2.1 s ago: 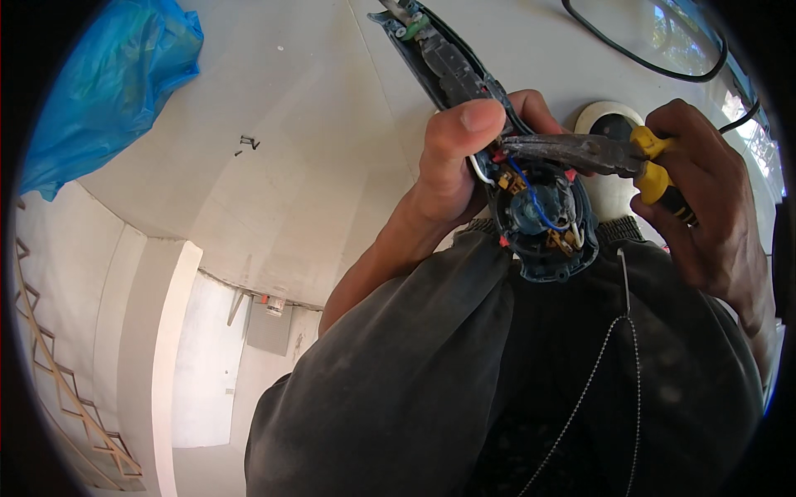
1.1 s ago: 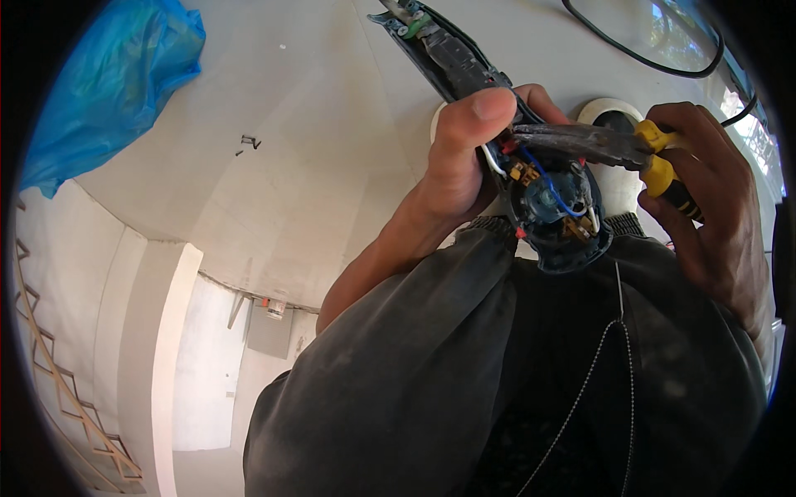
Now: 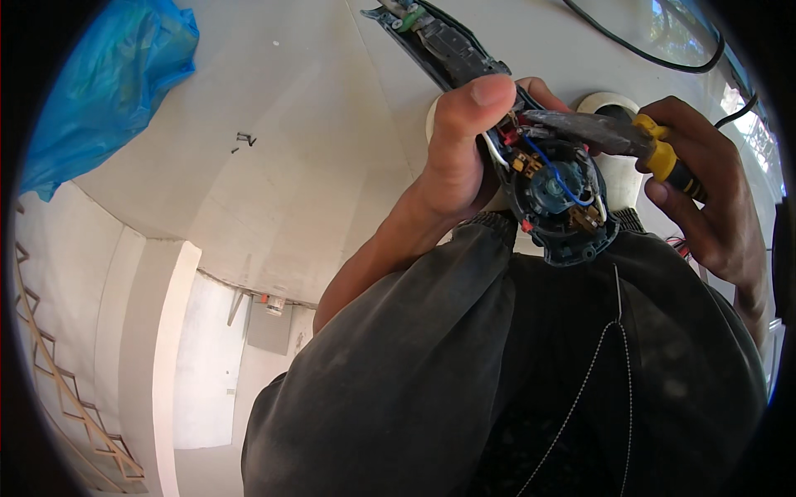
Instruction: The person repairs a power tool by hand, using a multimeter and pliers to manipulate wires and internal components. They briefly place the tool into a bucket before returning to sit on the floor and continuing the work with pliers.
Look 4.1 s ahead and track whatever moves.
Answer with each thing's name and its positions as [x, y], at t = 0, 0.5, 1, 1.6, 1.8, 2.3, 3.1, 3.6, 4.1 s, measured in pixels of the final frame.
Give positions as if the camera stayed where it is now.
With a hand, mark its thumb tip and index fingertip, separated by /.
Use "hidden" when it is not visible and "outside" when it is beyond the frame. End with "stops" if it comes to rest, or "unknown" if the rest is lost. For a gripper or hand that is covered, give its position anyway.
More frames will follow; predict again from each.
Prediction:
left hand: [484, 76]/[567, 120] [453, 55]/[568, 121] [451, 61]/[568, 120] [448, 57]/[567, 122] [453, 57]/[567, 123] [463, 59]/[569, 122] [492, 72]/[573, 129] [486, 75]/[579, 127] [478, 66]/[567, 114]
right hand: [659, 189]/[654, 132] [650, 192]/[660, 157] [647, 195]/[659, 158] [646, 194]/[656, 154] [651, 198]/[659, 152] [649, 196]/[665, 159] [651, 202]/[662, 163] [667, 189]/[668, 163] [685, 176]/[661, 128]

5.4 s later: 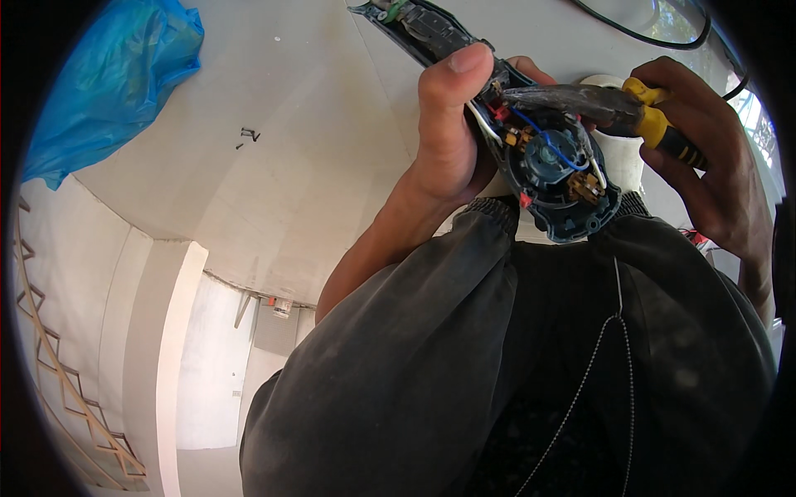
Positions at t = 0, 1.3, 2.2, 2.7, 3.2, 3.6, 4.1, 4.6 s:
opened blue power tool: [501, 101] [485, 104] [513, 113] [521, 114] [511, 112] [509, 117] stops
yellow-handled needle-nose pliers: [622, 108] [614, 111] [635, 116] [648, 114] [640, 103] [638, 104] [635, 111] [631, 114]
left hand: [450, 49]/[559, 91] [434, 49]/[556, 94] [495, 65]/[568, 104] [449, 58]/[582, 114] [427, 50]/[590, 97] [429, 57]/[591, 106] [437, 58]/[575, 114] [466, 49]/[576, 120]
right hand: [663, 148]/[653, 113] [653, 157]/[658, 129] [661, 153]/[670, 127] [682, 149]/[681, 121] [672, 130]/[670, 107] [672, 130]/[668, 109] [666, 135]/[664, 112] [664, 150]/[663, 121]

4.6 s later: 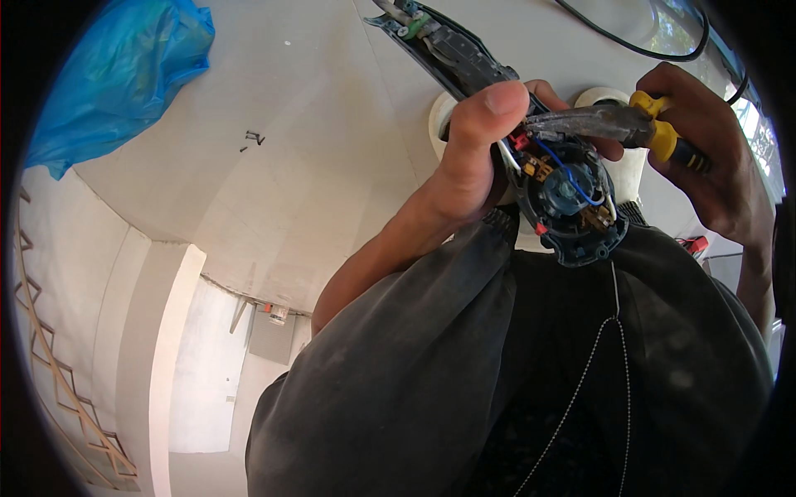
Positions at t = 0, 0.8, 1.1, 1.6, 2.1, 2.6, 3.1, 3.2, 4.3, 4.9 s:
yellow-handled needle-nose pliers: [631, 124] [632, 126] [632, 126] [628, 122] [630, 125] [626, 122] [626, 125] [626, 125] [629, 132] [627, 73]
left hand: [481, 60]/[578, 130] [503, 78]/[581, 128] [494, 74]/[574, 136] [495, 76]/[577, 136] [495, 79]/[576, 140] [480, 73]/[573, 136] [495, 78]/[574, 136] [493, 82]/[572, 135] [421, 78]/[566, 134] [394, 73]/[569, 122]
right hand: [661, 159]/[661, 131] [658, 160]/[657, 133] [661, 159]/[658, 131] [653, 156]/[657, 132] [646, 154]/[648, 97] [652, 144]/[650, 100] [645, 145]/[631, 92] [644, 147]/[631, 95] [661, 146]/[627, 83] [644, 113]/[638, 66]

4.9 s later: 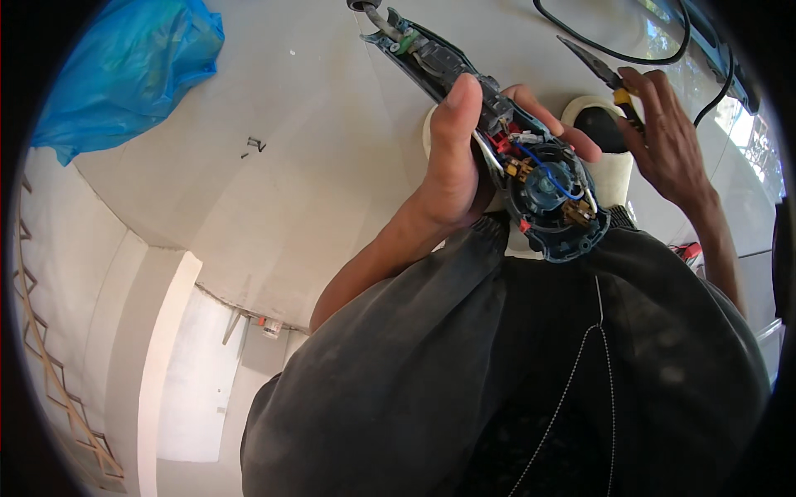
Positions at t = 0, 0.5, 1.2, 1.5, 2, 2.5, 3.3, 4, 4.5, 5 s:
yellow-handled needle-nose pliers: [613, 81] [598, 71] stops
left hand: [392, 79]/[553, 122] [420, 71]/[561, 114] [473, 62]/[555, 125] [469, 64]/[551, 125] [474, 69]/[551, 126] [458, 67]/[571, 121] [495, 78]/[558, 133] [488, 74]/[571, 122] [424, 73]/[561, 119] [415, 71]/[551, 123]
right hand: [631, 119]/[624, 73] [597, 118]/[603, 94] [531, 144]/[544, 135] [530, 145]/[543, 136] [529, 149]/[541, 139] [534, 150]/[544, 134] [538, 150]/[544, 133] [538, 145]/[552, 129] [657, 64]/[649, 62] [641, 127]/[627, 109]

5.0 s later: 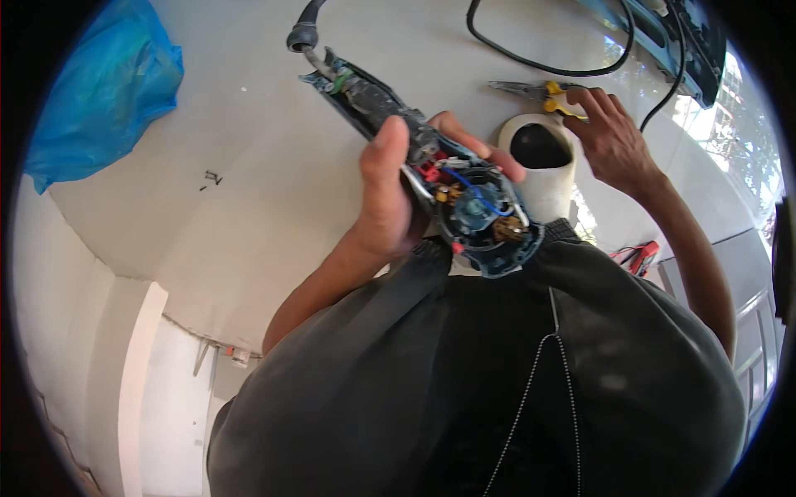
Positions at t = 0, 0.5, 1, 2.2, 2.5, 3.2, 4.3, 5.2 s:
opened blue power tool: [434, 162] [436, 159] [460, 167] [480, 143] [484, 142] [489, 143] [490, 143] [469, 142]
yellow-handled needle-nose pliers: [539, 92] [546, 94] [659, 205] [600, 180] [605, 187] [603, 176] [603, 176] [582, 140]
left hand: [342, 112]/[474, 148] [376, 110]/[488, 150] [411, 106]/[523, 165] [459, 96]/[535, 153] [463, 97]/[538, 150] [487, 101]/[537, 144] [479, 103]/[532, 147] [427, 77]/[514, 153]
right hand: [584, 136]/[569, 120] [586, 105]/[582, 99] [657, 258]/[675, 211] [627, 231]/[645, 194] [639, 241]/[651, 208] [627, 230]/[648, 196] [636, 223]/[653, 194] [608, 165]/[617, 144]

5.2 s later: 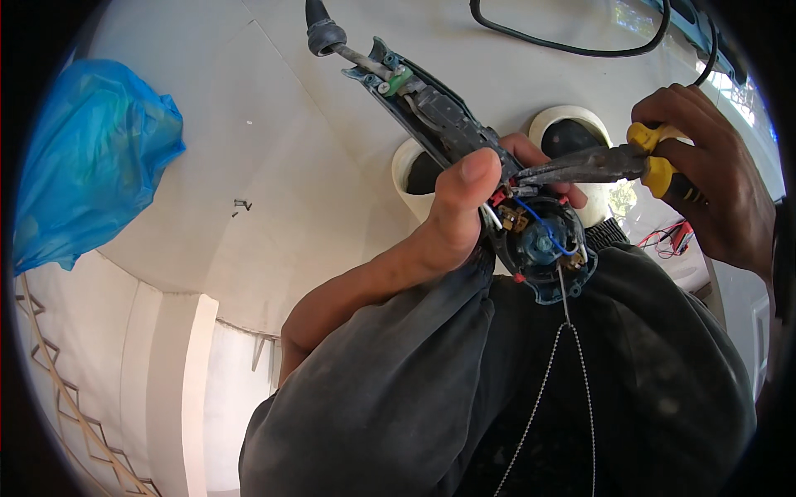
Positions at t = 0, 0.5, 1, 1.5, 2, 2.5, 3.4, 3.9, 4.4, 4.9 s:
opened blue power tool: [500, 183] [504, 181] [492, 180] [482, 176] [492, 178] [498, 181] [492, 189] [499, 189] stops
yellow-handled needle-nose pliers: [627, 163] [617, 172] [604, 164] [595, 166] [605, 173] [601, 181] [598, 179] [604, 186] stops
left hand: [442, 122]/[551, 176] [457, 119]/[560, 180] [425, 123]/[551, 188] [429, 119]/[547, 191] [464, 136]/[555, 202] [478, 143]/[561, 195] [464, 143]/[558, 202] [479, 151]/[563, 206] [472, 154]/[558, 203] [486, 156]/[560, 205]
right hand: [653, 177]/[664, 156] [639, 195]/[653, 166] [623, 186]/[631, 156] [620, 190]/[625, 155] [629, 199]/[630, 162] [625, 202]/[625, 172] [627, 208]/[616, 175] [631, 217]/[620, 184] [627, 218]/[614, 179] [630, 217]/[617, 186]

